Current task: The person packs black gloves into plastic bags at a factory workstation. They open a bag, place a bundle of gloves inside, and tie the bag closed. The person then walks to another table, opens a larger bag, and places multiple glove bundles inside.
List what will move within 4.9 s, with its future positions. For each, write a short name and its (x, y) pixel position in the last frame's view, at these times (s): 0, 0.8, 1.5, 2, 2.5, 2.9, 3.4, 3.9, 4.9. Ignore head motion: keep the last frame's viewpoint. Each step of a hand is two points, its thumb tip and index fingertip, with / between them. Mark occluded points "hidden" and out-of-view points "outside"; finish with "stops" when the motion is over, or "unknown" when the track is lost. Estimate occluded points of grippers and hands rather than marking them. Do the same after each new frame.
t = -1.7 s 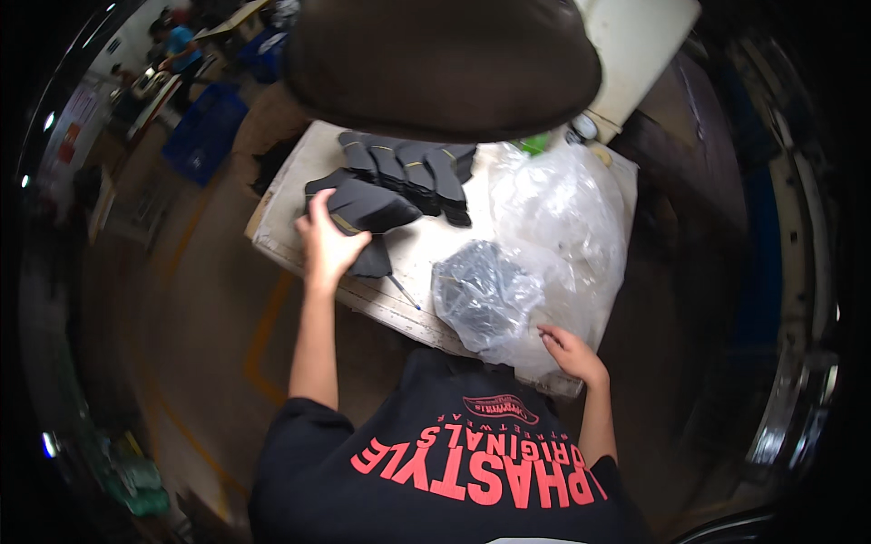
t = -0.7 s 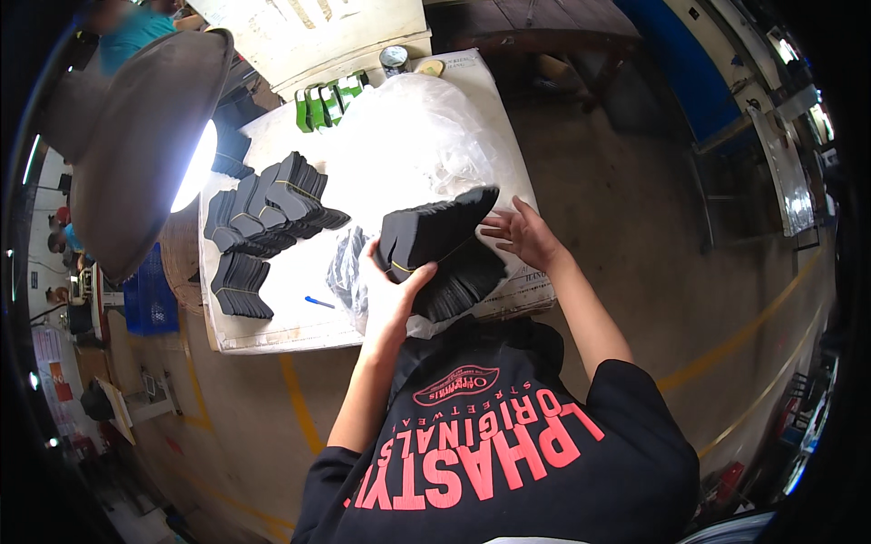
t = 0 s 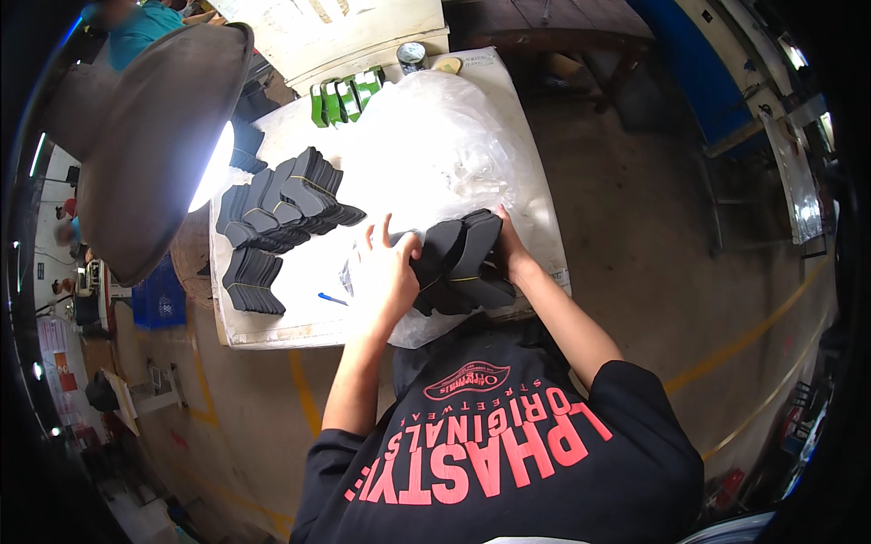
banded bundle of black pieces: (460, 262) (478, 237) (472, 256) (477, 258) (468, 269) (465, 276) (463, 274) (460, 263) (442, 271)
clear plastic bag: (415, 279) (415, 279) (435, 263) (433, 256) (437, 241) (439, 237) (439, 239) (430, 238) (421, 245)
left hand: (395, 262)/(409, 245) (450, 273)/(477, 235) (479, 261)/(467, 270) (484, 263)/(490, 251) (476, 263)/(465, 220) (465, 270)/(454, 229) (464, 268)/(449, 225) (448, 229)/(452, 202) (386, 266)/(388, 244)
right hand: (494, 207)/(466, 222) (482, 228)/(465, 227) (537, 296)/(534, 296) (522, 230)/(527, 232) (518, 183)/(520, 200) (508, 182)/(516, 179) (507, 176)/(501, 162) (509, 232)/(508, 216) (463, 270)/(470, 245)

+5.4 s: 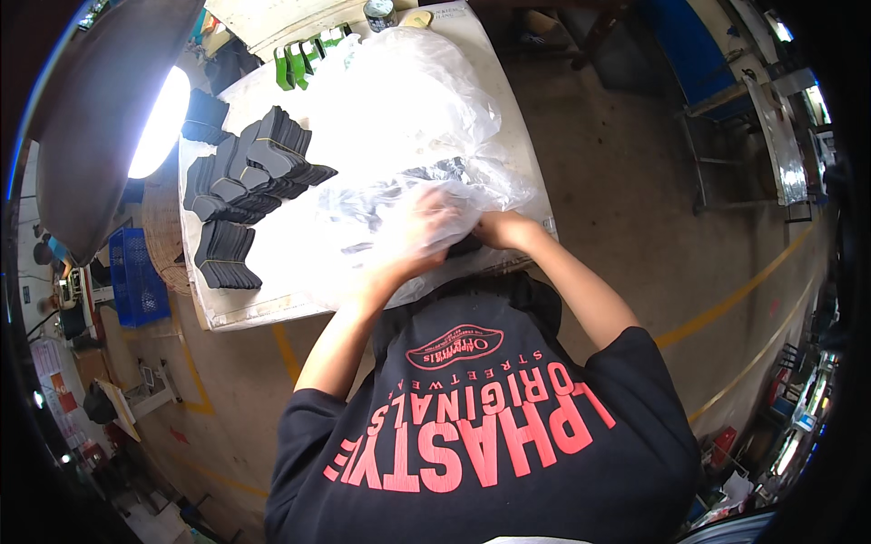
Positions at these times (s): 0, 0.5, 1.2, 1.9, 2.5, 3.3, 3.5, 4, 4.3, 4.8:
banded bundle of black pieces: (226, 257) (226, 257) (226, 257) (226, 257) (216, 292) (432, 277) (445, 275) (443, 245) (449, 207) (469, 199)
clear plastic bag: (408, 218) (417, 214) (418, 218) (423, 218) (418, 226) (472, 185) stops
left hand: (439, 227)/(448, 212) (448, 222)/(448, 211) (456, 219)/(455, 204) (211, 256)/(212, 251) (207, 309)/(202, 306) (427, 327)/(343, 251) (445, 304)/(385, 239) (426, 247)/(403, 220) (443, 200)/(407, 190) (468, 198)/(430, 176)
right hand: (478, 219)/(466, 204) (470, 185)/(456, 166) (464, 198)/(450, 178) (478, 213)/(477, 180) (477, 188)/(460, 180) (457, 275)/(438, 219) (477, 271)/(457, 217) (484, 239)/(458, 195) (498, 172)/(480, 139) (515, 174)/(495, 150)

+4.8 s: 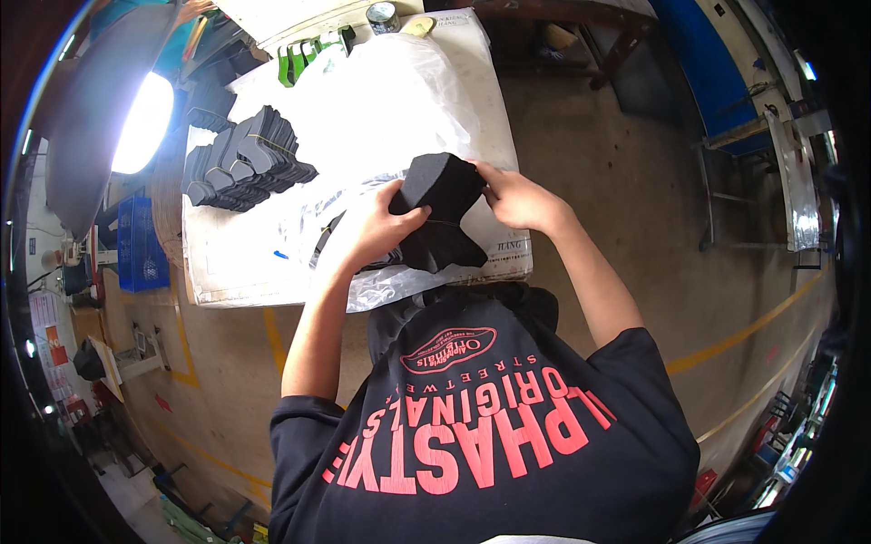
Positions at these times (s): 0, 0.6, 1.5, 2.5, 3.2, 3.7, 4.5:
banded bundle of black pieces: (395, 223) (395, 223) (395, 223) (395, 223) (397, 207) (397, 199) (379, 205)
banded bundle of black pieces: (438, 211) (438, 202) (460, 203) (449, 204) (446, 219) (442, 201) (425, 207)
clear plastic bag: (381, 218) (400, 213) (401, 213) (402, 192) (397, 210) (374, 206) (335, 193)
left hand: (426, 210)/(398, 185) (426, 194)/(397, 180) (451, 205)/(457, 180) (479, 236)/(448, 255) (441, 253)/(445, 216) (429, 247)/(445, 217) (221, 245)/(225, 216)
right hand: (488, 190)/(471, 163) (507, 256)/(495, 249) (496, 182)/(509, 184) (491, 111)/(478, 118) (478, 268)/(487, 261) (467, 299)/(490, 325) (344, 260)/(328, 236)

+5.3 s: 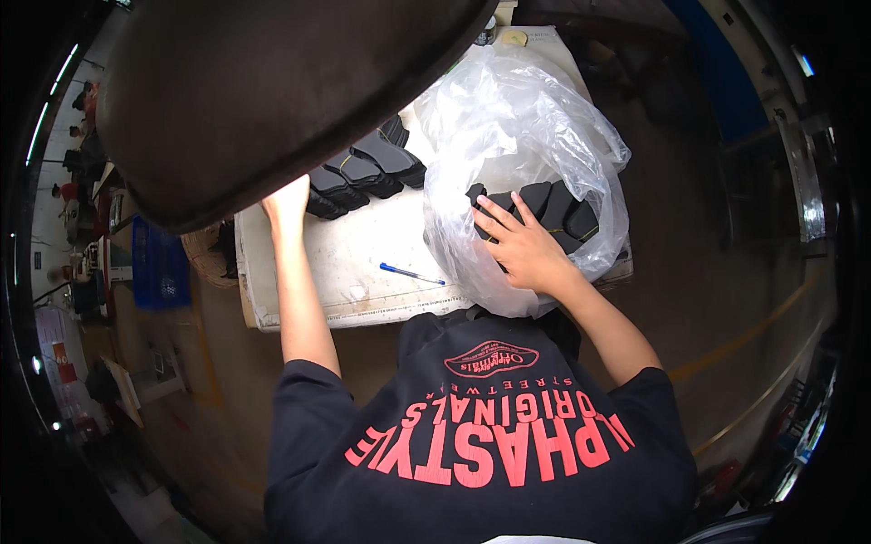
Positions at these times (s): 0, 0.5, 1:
left hand: (295, 159)/(282, 140) (388, 131)/(341, 124) (386, 143)/(339, 119)
right hand: (486, 266)/(464, 237) (487, 265)/(468, 238) (514, 254)/(505, 244)

